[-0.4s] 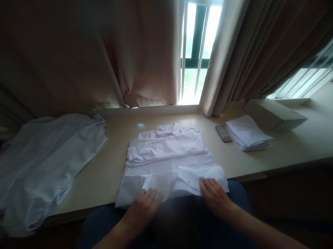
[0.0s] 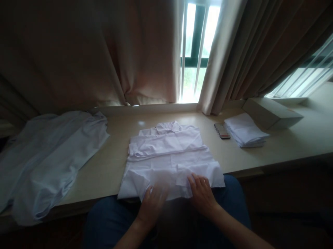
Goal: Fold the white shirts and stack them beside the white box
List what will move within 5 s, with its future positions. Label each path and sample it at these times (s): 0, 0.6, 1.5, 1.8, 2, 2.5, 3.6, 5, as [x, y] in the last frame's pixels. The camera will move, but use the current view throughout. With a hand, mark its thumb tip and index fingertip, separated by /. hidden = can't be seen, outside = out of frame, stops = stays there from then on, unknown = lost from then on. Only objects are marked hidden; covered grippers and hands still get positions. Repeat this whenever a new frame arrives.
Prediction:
left hand: [161, 194]/[168, 186] [172, 197]/[178, 191] [173, 198]/[177, 195] [172, 197]/[176, 192] [174, 195]/[179, 190] [168, 198]/[175, 189] [156, 203]/[151, 187] [145, 200]/[147, 189]
right hand: [195, 191]/[189, 176] [184, 195]/[182, 180] [185, 204]/[178, 196] [188, 205]/[187, 189] [188, 199]/[188, 185] [185, 198]/[178, 192] [222, 174]/[217, 168] [195, 189]/[186, 185]

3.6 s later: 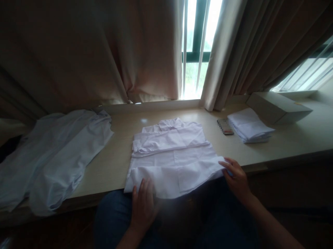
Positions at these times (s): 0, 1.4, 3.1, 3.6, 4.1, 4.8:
white collared shirt: [173, 158] [173, 158] [168, 144] [169, 143] [167, 143] [167, 140]
left hand: [160, 196]/[155, 181] [149, 193]/[151, 182] [140, 125]/[139, 127] [140, 124]/[138, 125] [137, 124]/[135, 125] [133, 136]/[130, 138]
right hand: [225, 169]/[220, 162] [198, 182]/[189, 179] [186, 117]/[190, 118] [197, 111]/[199, 112] [198, 120]/[200, 117] [204, 125]/[206, 126]

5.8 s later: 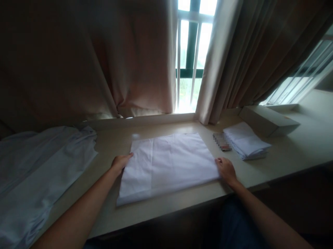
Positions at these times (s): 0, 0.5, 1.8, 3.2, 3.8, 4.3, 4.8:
white collared shirt: [168, 165] [166, 166] [164, 167] [166, 165] [169, 180] [169, 187] [169, 180]
left hand: [133, 157]/[130, 161] [130, 152]/[126, 152] [140, 173]/[134, 162] [149, 164]/[144, 156] [149, 177]/[145, 165] [171, 230]/[174, 207] [172, 217]/[183, 202]
right hand: [217, 161]/[217, 161] [220, 161]/[221, 163] [196, 160]/[199, 151] unknown

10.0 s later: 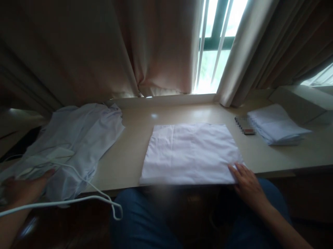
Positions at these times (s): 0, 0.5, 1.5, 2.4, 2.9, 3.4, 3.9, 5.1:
white collared shirt: [191, 154] [191, 154] [193, 157] [200, 148] [200, 152] [197, 154] [194, 151] [195, 151]
right hand: [239, 181]/[230, 166] [244, 179]/[230, 166] [251, 175]/[238, 166] [223, 200]/[219, 195] unknown

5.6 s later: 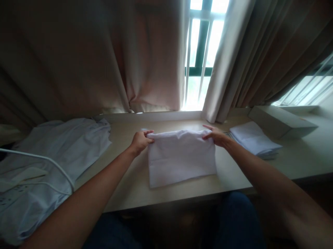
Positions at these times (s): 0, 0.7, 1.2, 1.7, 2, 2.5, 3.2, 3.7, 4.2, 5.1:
white collared shirt: [181, 156] [176, 126] [177, 163] [180, 164] [183, 165] [183, 164] [177, 166] [178, 164] stops
left hand: [156, 141]/[154, 132] [147, 122]/[146, 120] [143, 187]/[148, 185] [155, 154]/[155, 151] [186, 145]/[182, 141] [186, 141]/[184, 140] [166, 154]/[162, 146] [165, 151]/[159, 145] stops
right hand: [203, 139]/[202, 127] [205, 121]/[206, 120] [215, 177]/[209, 174] [218, 165]/[217, 161] [214, 164]/[215, 161] [215, 165]/[214, 162] [182, 155]/[184, 146] [184, 154]/[188, 146] unknown

